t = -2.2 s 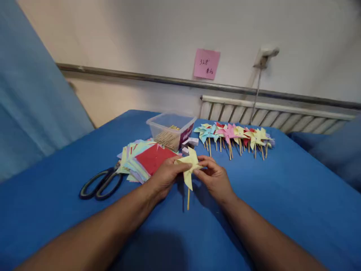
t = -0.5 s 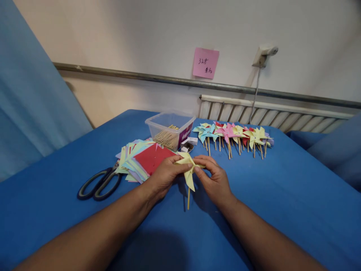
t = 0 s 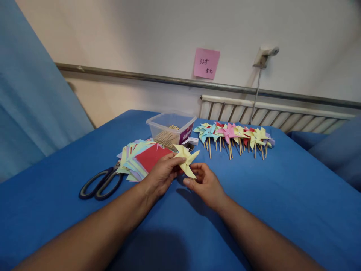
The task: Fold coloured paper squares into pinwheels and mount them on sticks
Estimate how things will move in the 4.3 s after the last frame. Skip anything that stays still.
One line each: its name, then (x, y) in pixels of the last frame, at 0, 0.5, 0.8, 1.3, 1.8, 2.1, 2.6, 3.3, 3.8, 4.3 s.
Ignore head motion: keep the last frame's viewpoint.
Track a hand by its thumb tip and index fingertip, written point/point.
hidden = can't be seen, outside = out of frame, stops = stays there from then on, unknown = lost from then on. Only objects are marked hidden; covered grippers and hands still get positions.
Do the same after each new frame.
yellow paper pinwheel on a stick: (187, 160) (186, 160) (185, 163) (187, 165) (192, 167) (195, 167) (198, 163) (196, 164) (195, 167) (191, 165)
left hand: (187, 159)/(186, 157) (187, 161)/(186, 159) (189, 163)/(190, 162) (191, 166)/(193, 164) (197, 169)/(196, 163) (199, 173)/(198, 165) (195, 163)/(195, 165) (192, 159)/(197, 162) (198, 168)/(197, 162) (193, 166)/(192, 162)
right hand: (184, 180)/(190, 169) (193, 174)/(194, 176) (199, 169)/(199, 171) (193, 172)/(195, 165) (199, 166)/(199, 167) (195, 169)/(198, 167) (199, 165)/(199, 160) (198, 166)/(196, 161) (195, 168)/(195, 162) (185, 182)/(192, 164)

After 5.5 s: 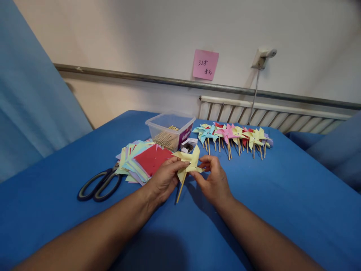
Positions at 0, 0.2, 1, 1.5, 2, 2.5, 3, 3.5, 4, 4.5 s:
yellow paper pinwheel on a stick: (190, 164) (190, 164) (191, 164) (188, 161) (190, 160) (186, 159) (185, 156) (185, 157) (182, 156) (182, 154)
left hand: (191, 163)/(191, 160) (191, 163)/(189, 161) (192, 164)/(189, 163) (190, 160)/(188, 157) (192, 162)/(188, 161) (187, 158)/(186, 157) (185, 157)/(184, 159) stops
right hand: (192, 173)/(201, 161) (192, 173)/(199, 162) (194, 171)/(200, 158) (194, 172)/(196, 157) (197, 168)/(194, 160) (204, 160)/(205, 157) (181, 181)/(186, 184) (181, 181)/(186, 186) (180, 180)/(186, 184) (179, 180)/(186, 182)

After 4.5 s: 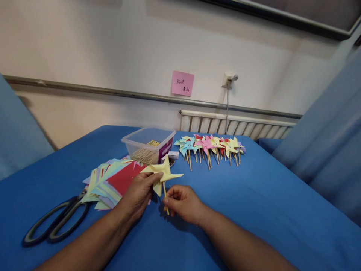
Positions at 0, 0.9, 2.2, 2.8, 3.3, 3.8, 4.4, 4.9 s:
yellow paper pinwheel on a stick: (162, 172) (161, 171) (161, 171) (163, 171) (162, 169) (163, 172) (209, 149) (242, 148)
left hand: (166, 173)/(166, 178) (165, 172)/(164, 175) (164, 172)/(163, 174) (166, 172)/(166, 165) (167, 171)/(166, 165) (166, 172)/(167, 169) (166, 173)/(169, 172) (171, 176)/(171, 176)
right hand: (160, 201)/(167, 202) (159, 201)/(167, 199) (163, 199)/(168, 200) (164, 199)/(169, 199) (166, 197)/(170, 199) (163, 200)/(170, 202) (208, 168)/(209, 174) (244, 163)/(243, 167)

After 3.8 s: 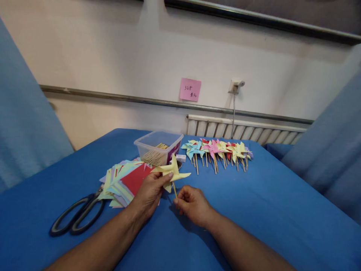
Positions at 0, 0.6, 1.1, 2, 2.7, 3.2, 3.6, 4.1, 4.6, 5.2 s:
yellow paper pinwheel on a stick: (172, 173) (216, 152) (250, 152) (258, 151) (250, 153) (249, 153) (251, 154) (251, 155) stops
left hand: (175, 173)/(176, 171) (176, 174)/(177, 174) (180, 177)/(179, 177) (182, 180)/(181, 180) (184, 180)/(182, 179) (183, 181)/(181, 180) (184, 180)/(182, 181) (184, 180)/(182, 181) (187, 189)/(185, 187) (185, 202)/(188, 203)
right hand: (172, 200)/(178, 203) (215, 172)/(216, 178) (252, 168)/(251, 172) (260, 165)/(259, 169) (254, 167)/(254, 170) (252, 166)/(254, 170) (253, 166)/(254, 170) (253, 167)/(254, 171) (261, 165)/(264, 166) (183, 181)/(183, 187)

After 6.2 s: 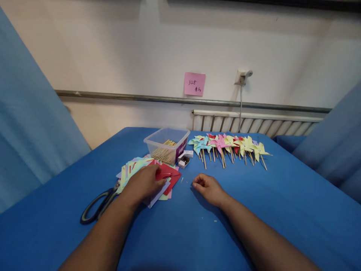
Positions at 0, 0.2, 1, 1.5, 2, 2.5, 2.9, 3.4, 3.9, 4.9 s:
red paper square: (163, 170) (159, 166) (158, 159) (159, 158) (205, 172) (204, 170) (202, 172) (202, 172) (203, 169) (200, 171)
left hand: (166, 179)/(160, 178) (159, 170)/(159, 173) (152, 161)/(155, 157) (151, 156)/(148, 153) (198, 165)/(194, 169) (198, 165)/(193, 173) (198, 167)/(192, 173) (197, 165)/(195, 173) (198, 167)/(200, 169) (198, 168)/(198, 167)
right hand: (194, 185)/(194, 186) (194, 185)/(194, 186) (184, 186)/(180, 174) (163, 199)/(162, 186) (208, 168)/(203, 166) (206, 166)/(201, 169) (204, 170)/(200, 171) (204, 169)/(199, 170) (207, 166)/(201, 169) (205, 169)/(199, 171)

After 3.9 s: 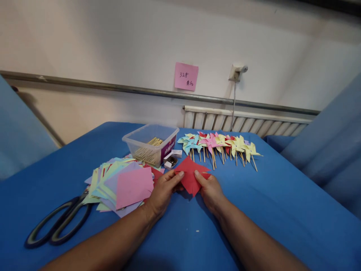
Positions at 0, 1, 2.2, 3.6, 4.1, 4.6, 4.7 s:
red paper square: (191, 175) (186, 177) (180, 172) (183, 172) stops
left hand: (185, 173)/(187, 175) (184, 174)/(185, 172) (181, 172)/(182, 167) (188, 179)/(186, 185) stops
right hand: (195, 171)/(189, 174) (192, 175)/(186, 177) (196, 186)/(188, 169) (189, 178)/(193, 186) stops

